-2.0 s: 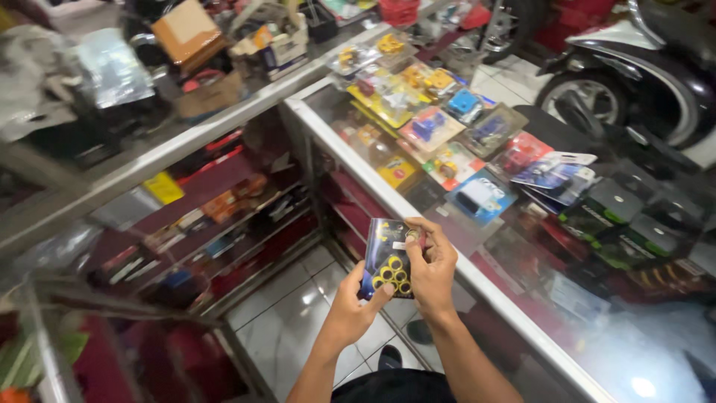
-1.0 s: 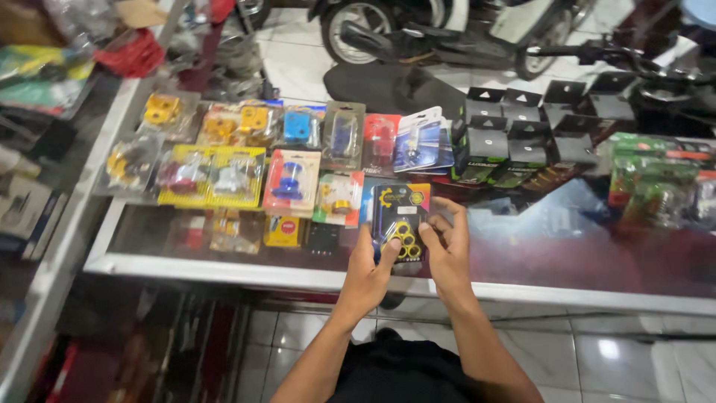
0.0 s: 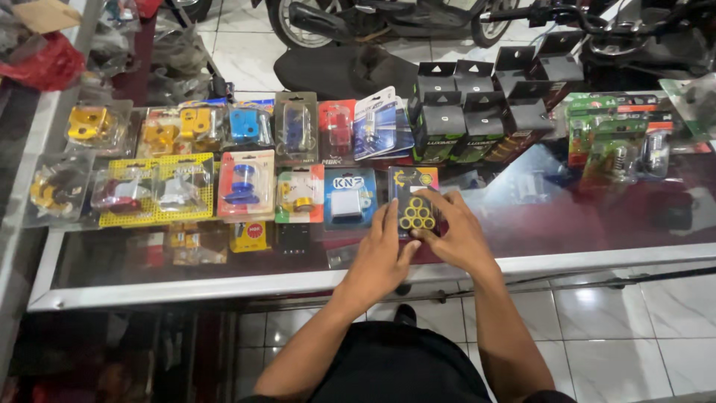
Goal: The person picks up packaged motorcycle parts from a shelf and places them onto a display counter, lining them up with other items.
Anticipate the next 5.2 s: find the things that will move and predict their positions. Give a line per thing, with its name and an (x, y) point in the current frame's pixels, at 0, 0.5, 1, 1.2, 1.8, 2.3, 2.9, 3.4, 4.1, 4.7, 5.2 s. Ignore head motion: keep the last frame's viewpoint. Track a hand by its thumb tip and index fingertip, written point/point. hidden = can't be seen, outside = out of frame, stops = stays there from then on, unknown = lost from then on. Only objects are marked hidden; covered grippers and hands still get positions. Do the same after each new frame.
black blister pack of yellow roller weights: (414, 201) (412, 190) (413, 192) (412, 191) (414, 193) (420, 193) (436, 192) stops
stack of blue and white bulb packs: (381, 125) (381, 125) (381, 125) (381, 125) (381, 125) (381, 125) (381, 125) (407, 114) (408, 117) (411, 120) (416, 116)
left hand: (416, 244)/(391, 198) (371, 213)/(382, 185) (365, 213)/(375, 181) (366, 213)/(375, 184) (398, 214)/(405, 182) (404, 219)/(415, 184) (399, 184)/(401, 158) (396, 149)/(406, 107) (401, 153)/(408, 105) (405, 156)/(411, 106) (410, 151)/(414, 101)
right hand: (417, 234)/(420, 192) (410, 221)/(412, 182) (409, 222)/(411, 183) (408, 220)/(412, 181) (415, 213)/(420, 174) (446, 151)/(440, 121) (450, 148)/(443, 128) (433, 162)/(431, 143) (429, 159)/(425, 147) (431, 161)/(427, 152) (433, 155)/(431, 147)

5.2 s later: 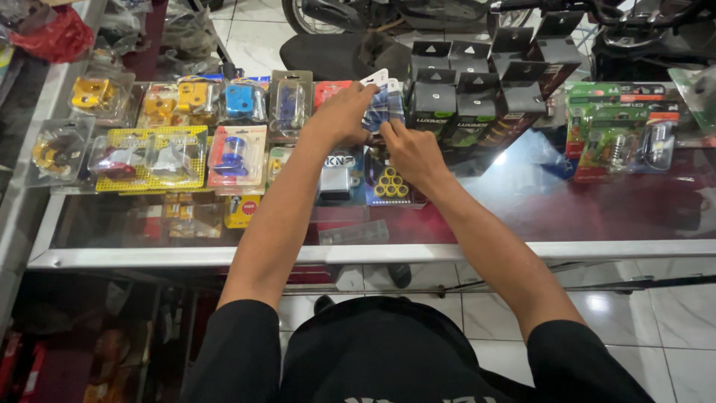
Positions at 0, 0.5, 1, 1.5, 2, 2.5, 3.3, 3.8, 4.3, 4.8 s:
black blister pack of yellow roller weights: (389, 178) (389, 178) (389, 178) (389, 178) (389, 178) (389, 178) (380, 184) (381, 185) (414, 190) (414, 190)
stack of blue and white bulb packs: (381, 104) (377, 103) (375, 100) (369, 101) (366, 101) (361, 102) (379, 110) stops
left hand: (370, 139)/(373, 87) (367, 138)/(373, 87) (370, 137)/(372, 83) (362, 137)/(367, 85) (359, 139)/(365, 87) (358, 132)/(363, 80) (337, 218)/(349, 177) (340, 211)/(353, 177) (422, 178)/(433, 139) (444, 134)/(442, 113)
right hand: (393, 142)/(389, 135) (391, 143)/(388, 135) (390, 139)/(387, 134) (387, 139)/(385, 136) (387, 140)/(382, 132) (386, 140)/(383, 135) (384, 217)/(372, 180) (387, 215)/(375, 181) (476, 148)/(474, 127) (488, 139)/(482, 121)

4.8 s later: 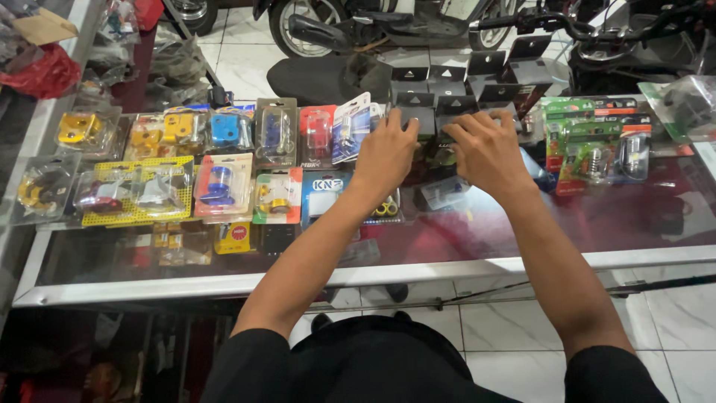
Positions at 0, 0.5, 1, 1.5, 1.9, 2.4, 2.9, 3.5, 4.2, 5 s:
left hand: (414, 147)/(410, 127) (411, 139)/(407, 127) (407, 104)/(387, 69) (403, 112)/(391, 86) (402, 121)/(389, 91) (400, 122)/(381, 89) (395, 137)/(372, 99) (386, 170)/(371, 143) (499, 284)/(506, 244) outside
right hand: (455, 148)/(447, 132) (444, 138)/(445, 121) (432, 103)/(429, 89) (436, 111)/(426, 88) (479, 110)/(481, 79) (465, 134)/(483, 107) (457, 160)/(478, 126) (403, 156)/(401, 132) (513, 288)/(528, 259) outside

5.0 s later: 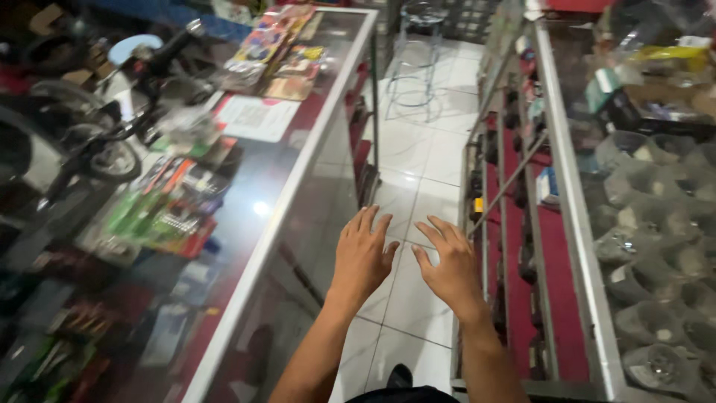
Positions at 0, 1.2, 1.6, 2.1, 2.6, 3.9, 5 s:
left hand: (396, 244)/(388, 215) (508, 115)/(514, 94) (517, 88)/(521, 67) (551, 40)/(561, 19) (575, 8)/outside outside outside
right hand: (415, 248)/(418, 223) (525, 124)/(535, 106) (528, 91)/(538, 75) (568, 32)/(579, 17) outside outside outside

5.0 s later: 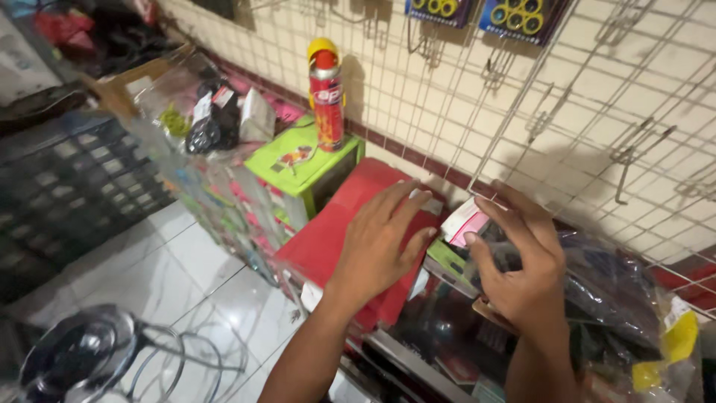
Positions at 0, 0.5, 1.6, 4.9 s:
black blister pack of yellow roller weights: (517, 11) (517, 11) (502, 28) (489, 44)
left hand: (431, 232)/(424, 191) (437, 158)/(448, 103) outside unknown
right hand: (470, 235)/(482, 199) (508, 171)/(519, 132) (497, 43)/(524, 3) (509, 39)/(524, 18)

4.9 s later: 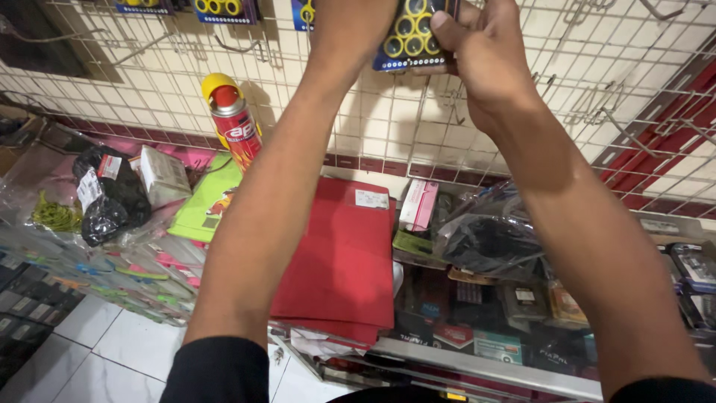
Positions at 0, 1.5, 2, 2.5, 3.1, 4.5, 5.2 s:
black blister pack of yellow roller weights: (415, 25) (437, 24) (399, 26) (400, 19) (345, 182) outside outside
right hand: (436, 15)/outside outside/(472, 8) (419, 5)/outside outside (368, 203)/(383, 138) outside/(278, 397) outside

